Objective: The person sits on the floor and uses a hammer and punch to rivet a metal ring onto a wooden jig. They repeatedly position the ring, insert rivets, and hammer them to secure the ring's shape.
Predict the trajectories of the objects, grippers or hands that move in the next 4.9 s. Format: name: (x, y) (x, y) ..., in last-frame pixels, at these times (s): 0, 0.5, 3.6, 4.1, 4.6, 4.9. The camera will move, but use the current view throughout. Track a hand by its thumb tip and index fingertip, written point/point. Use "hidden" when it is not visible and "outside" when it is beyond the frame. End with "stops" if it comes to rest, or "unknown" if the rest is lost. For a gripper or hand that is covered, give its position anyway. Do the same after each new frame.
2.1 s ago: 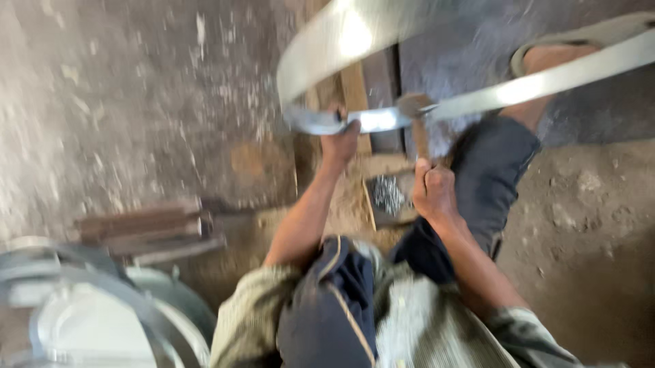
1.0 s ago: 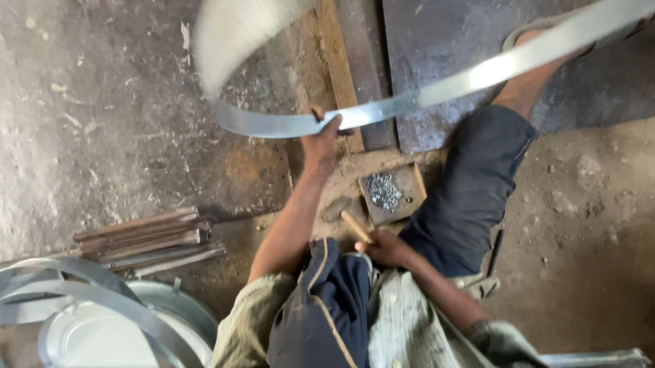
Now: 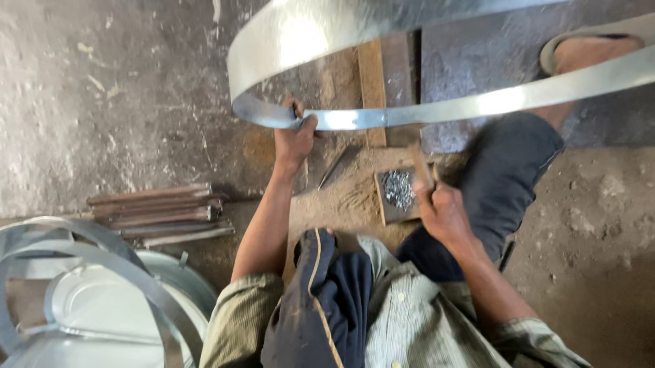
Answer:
large galvanized metal ring: (430, 111) (443, 111) hidden (479, 113) (476, 136) (448, 129)
wooden-handled hammer: (420, 164) (415, 128) (370, 218) stops
narrow metal bar: hidden hidden (157, 253) (340, 59) (387, 24) (415, 36)
left hand: (315, 116)/(302, 113) (314, 118)/(301, 113) (261, 217)/(245, 216) (372, 116)/(351, 98) (413, 85)/(378, 54) (371, 114)/(364, 106)
right hand: (415, 191)/(429, 205) (414, 149)/(421, 162) unknown

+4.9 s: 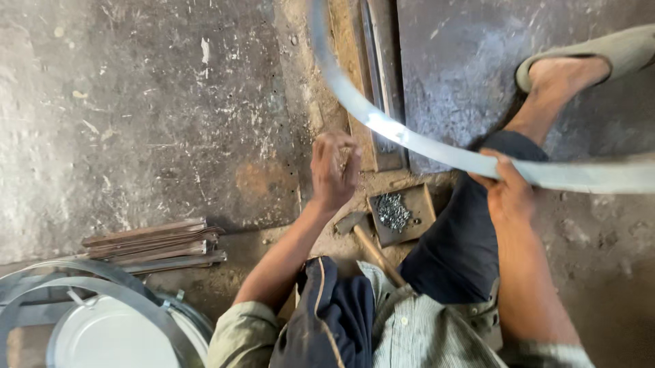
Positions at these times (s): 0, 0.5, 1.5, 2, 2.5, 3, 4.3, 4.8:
large galvanized metal ring: (440, 152) (430, 137) (445, 132) (439, 138) (450, 114) (449, 158) (451, 174) (451, 164)
left hand: (361, 145)/(354, 137) (343, 144)/(345, 138) (361, 145)/(364, 136) (372, 146)/(375, 135) (387, 144)/(392, 130) (376, 146)/(383, 129) (388, 157)/(375, 129) (379, 156)/(377, 134)
right hand: (502, 158)/(493, 153) (455, 122)/(454, 119) (458, 112)/(455, 104) (427, 192)/(433, 181) (404, 207)/(412, 207) (378, 164)/(386, 152) (400, 148)/(395, 133) (396, 148)/(393, 137)

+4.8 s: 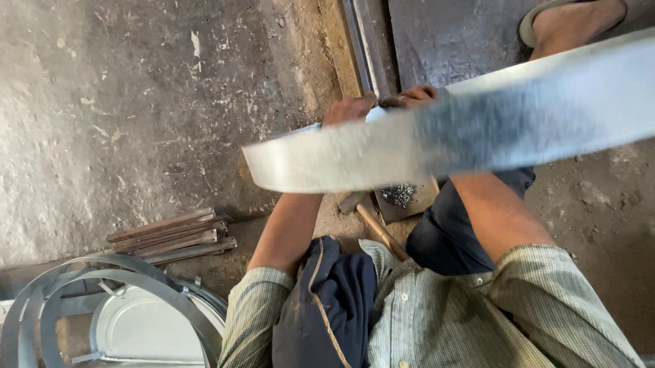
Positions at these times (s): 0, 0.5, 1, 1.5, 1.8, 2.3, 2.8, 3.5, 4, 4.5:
large galvanized metal ring: (450, 131) (423, 65) (434, 81) (440, 100) (441, 116) (439, 80) (441, 66) (466, 26) (470, 14) outside
wooden-handled hammer: (376, 225) (376, 225) (376, 225) (376, 225) (376, 225) (376, 225) (368, 218) (457, 165) (461, 145) (449, 144)
thin steel punch: hidden hidden (330, 166) hidden hidden hidden hidden (396, 107) (394, 105) (391, 104)
left hand: (375, 129)/(372, 107) (370, 147)/(363, 138) (332, 176)/(324, 163) (372, 115)/(364, 105) (371, 122)/(363, 107) (388, 125)/(380, 103) (387, 124)/(388, 106) (391, 117)/(393, 100) (392, 115)/(391, 96) (386, 113)/(390, 101)
right hand: (392, 120)/(389, 109) (396, 119)/(392, 114) (398, 117)/(395, 108) (398, 114)/(397, 101) (398, 116)/(398, 100) (402, 120)/(409, 99) (370, 234)/(383, 238) (465, 191)/(455, 213) (469, 173)/(467, 194) (462, 179)/(467, 190)

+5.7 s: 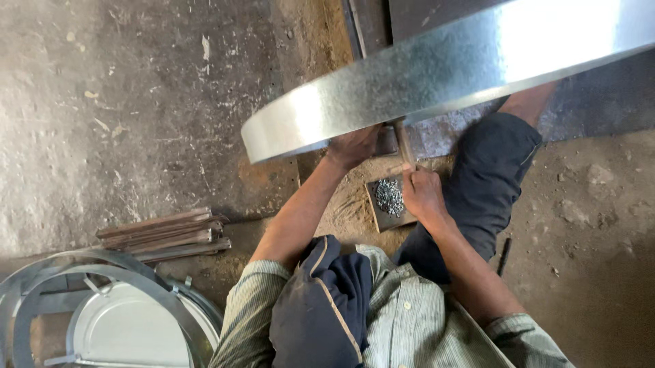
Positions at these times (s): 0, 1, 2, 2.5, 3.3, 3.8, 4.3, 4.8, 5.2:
large galvanized metal ring: (445, 66) (429, 123) (429, 94) (432, 110) (439, 90) (441, 87) (438, 105) (441, 91) (434, 86)
wooden-handled hammer: (405, 148) (409, 205) (375, 229) (375, 229) (375, 229) (375, 229) (375, 229) (375, 229) (365, 224)
thin steel punch: hidden hidden (332, 171) (333, 195) hidden hidden hidden hidden hidden
left hand: (377, 126)/(383, 108) (373, 132)/(379, 112) (340, 180)/(325, 167) (357, 131)/(353, 115) (358, 129)/(351, 116) (357, 126)/(349, 112) (364, 140)/(348, 121) (359, 127)/(346, 110) (358, 132)/(353, 119)
right hand: (409, 168)/(413, 183) (398, 230)/(404, 244) (455, 111)/(461, 107) (437, 151)/(439, 153) (406, 190)/(407, 187) (399, 151)/(400, 147) (382, 127)/(385, 106) (392, 120)/(397, 111) (377, 244)/(391, 242)

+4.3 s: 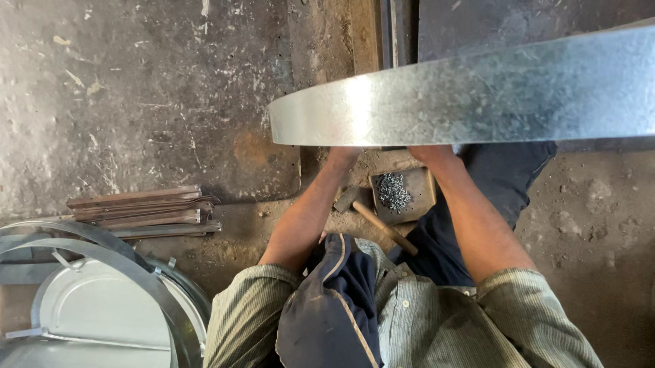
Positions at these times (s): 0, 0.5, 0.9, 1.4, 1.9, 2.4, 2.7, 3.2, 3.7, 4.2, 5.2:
large galvanized metal ring: (461, 100) (467, 86) (459, 79) (468, 68) (463, 76) (470, 83) (468, 100) (461, 61) (461, 73) (477, 32) (479, 25)
wooden-handled hammer: (377, 222) (377, 222) (366, 215) (471, 173) (554, 208) (381, 214) (376, 230) (376, 230) (366, 219) (408, 181) (429, 152)
left hand: (376, 128)/(360, 104) (373, 114)/(360, 93) (370, 119)/(366, 104) (373, 117)/(366, 104) (370, 116)/(365, 107) (370, 118)/(366, 108) (370, 118)/(365, 100) (369, 111)/(362, 100) (366, 111)/(363, 98) (372, 110)/(360, 106) (376, 107)/(363, 105)
right hand: (397, 116)/(403, 93) (410, 111)/(416, 101) (374, 236)/(388, 235) (459, 196)/(452, 204) (476, 193)/(465, 194) (380, 241)/(391, 253) (387, 194)/(397, 182) (392, 130)/(407, 124) (372, 231)/(386, 234) (406, 207)/(412, 220) (430, 183)/(436, 187)

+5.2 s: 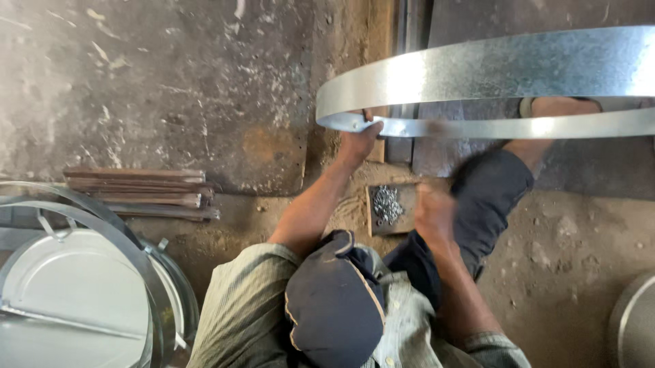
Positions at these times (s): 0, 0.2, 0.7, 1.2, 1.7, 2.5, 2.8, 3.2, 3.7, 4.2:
large galvanized metal ring: (481, 67) (485, 57) (476, 81) (452, 133) (448, 94) (445, 96) (446, 104) (461, 137) (450, 94) (455, 98)
wooden-handled hammer: (432, 164) (451, 176) (425, 180) (359, 238) (366, 244) stops
thin steel punch: hidden hidden hidden (336, 185) (336, 185) hidden hidden hidden (351, 172) hidden
left hand: (384, 124)/(373, 120) (384, 121)/(372, 115) (386, 122)/(374, 112) (373, 124)/(364, 116) (369, 125)/(365, 119) (376, 127)/(369, 122) (374, 128)/(377, 127) (370, 146)/(369, 137) (353, 176)/(350, 170) (396, 132)/(398, 120)
right hand: (427, 194)/(431, 200) (448, 210)/(442, 223) (416, 202)/(415, 223) (370, 246)/(378, 245) (381, 226)/(379, 222) (419, 136)/(417, 146) (417, 141)/(419, 143) (416, 137)/(420, 132) (417, 137)/(420, 140) (420, 136)/(424, 135)

